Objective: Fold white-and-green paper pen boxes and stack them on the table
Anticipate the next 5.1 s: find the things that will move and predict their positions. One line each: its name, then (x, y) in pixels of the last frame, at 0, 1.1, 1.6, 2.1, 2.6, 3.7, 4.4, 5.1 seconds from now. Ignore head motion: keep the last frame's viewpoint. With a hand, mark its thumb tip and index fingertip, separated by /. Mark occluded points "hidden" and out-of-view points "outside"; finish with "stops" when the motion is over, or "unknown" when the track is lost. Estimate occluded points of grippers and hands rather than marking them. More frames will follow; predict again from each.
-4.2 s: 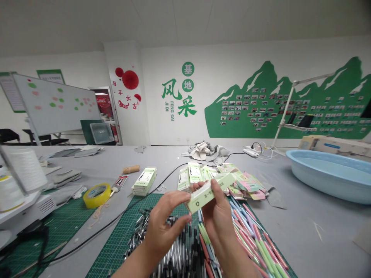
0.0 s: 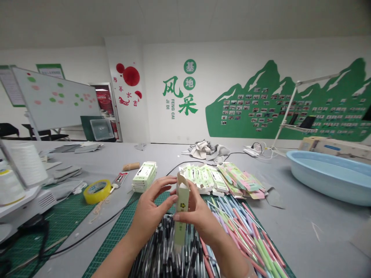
white-and-green paper pen box: (181, 208) (202, 205) (205, 207) (191, 196) (181, 193) (182, 219) (172, 218) (170, 228)
left hand: (176, 194)/(176, 181) (193, 220)/(191, 188) (189, 214)/(194, 209) (178, 194)/(182, 191) (170, 194)/(171, 190) (169, 193)/(169, 183) (155, 213)/(162, 211) (154, 223)/(161, 228)
right hand: (174, 218)/(180, 179) (199, 188)/(191, 186) (199, 187)/(188, 188) (199, 180)/(190, 185) (188, 194)/(196, 173) (178, 214)/(182, 180) (169, 231)/(165, 192) (166, 249)/(161, 197)

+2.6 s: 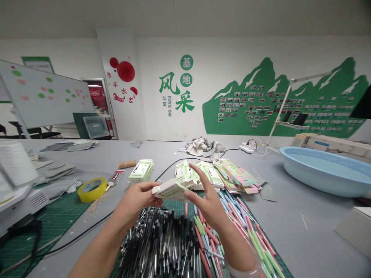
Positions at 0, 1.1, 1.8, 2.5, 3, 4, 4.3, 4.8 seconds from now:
white-and-green paper pen box: (174, 188) (180, 213) (168, 214) (169, 224) (170, 217) (170, 212) stops
left hand: (165, 190)/(166, 187) (164, 189)/(165, 179) (149, 210)/(156, 207) (148, 220)/(155, 225) (154, 216)/(159, 218) (155, 206)/(157, 202) (155, 206)/(157, 202) (153, 204)/(156, 202)
right hand: (184, 190)/(191, 170) (173, 210)/(178, 176) (164, 227)/(160, 189) (161, 244)/(156, 194) (163, 235)/(158, 194) (165, 229)/(163, 195) (164, 231)/(163, 196) (162, 236)/(162, 200)

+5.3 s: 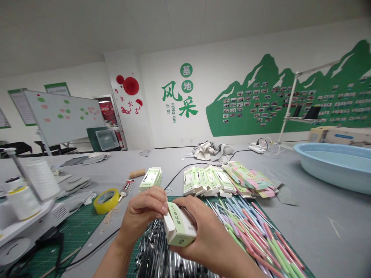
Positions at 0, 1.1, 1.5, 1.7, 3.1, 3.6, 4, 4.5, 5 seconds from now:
white-and-green paper pen box: (180, 225) (182, 229) (185, 220) (207, 211) (167, 184) stops
white-and-green paper pen box: (188, 182) (188, 182) (188, 182) (188, 182) (190, 181) (184, 187) (186, 186) (192, 200) (197, 204)
left hand: (162, 216)/(165, 214) (169, 211)/(168, 211) (174, 207)/(176, 203) (180, 230)/(185, 213) (193, 181)/(189, 178) (183, 185)/(179, 185) (187, 183)/(184, 182) (188, 196)/(191, 196) (201, 228)/(197, 196)
right hand: (176, 246)/(172, 209) (177, 253)/(170, 215) (183, 233)/(177, 208) (198, 221)/(188, 205) (234, 181)/(233, 170) (215, 190)/(215, 179) (218, 187)/(218, 177) (205, 192)/(199, 179) (194, 212)/(194, 182)

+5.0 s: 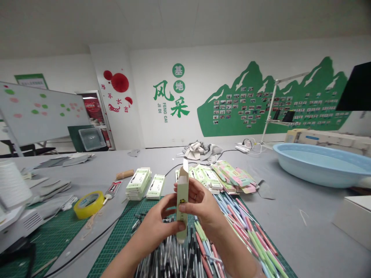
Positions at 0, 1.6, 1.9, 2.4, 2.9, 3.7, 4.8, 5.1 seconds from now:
white-and-green paper pen box: (183, 202) (182, 241) (184, 240) (183, 240) (182, 243) (183, 241) (169, 200) (179, 189)
left hand: (185, 226)/(183, 195) (155, 194)/(167, 189) (160, 203)/(166, 194) (163, 202)/(165, 201) (161, 206)/(163, 202) (162, 205)/(168, 201) (145, 192)/(147, 187) (158, 196)/(152, 178)
right hand: (178, 210)/(181, 181) (175, 215)/(160, 211) (179, 209)/(163, 215) (177, 209)/(164, 210) (171, 216)/(157, 220) (172, 211)/(159, 218) (193, 187)/(174, 194) (190, 184)/(191, 180)

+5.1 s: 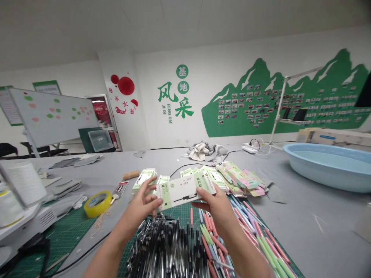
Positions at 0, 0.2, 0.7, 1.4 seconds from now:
white-and-green paper pen box: (184, 191) (186, 192) (166, 178) (165, 180)
left hand: (163, 197)/(157, 178) (167, 214)/(169, 183) (166, 190)/(163, 180) (175, 187)/(171, 182)
right hand: (196, 186)/(196, 181) (197, 187)/(197, 183) (222, 174)/(222, 173) (230, 174)/(228, 173)

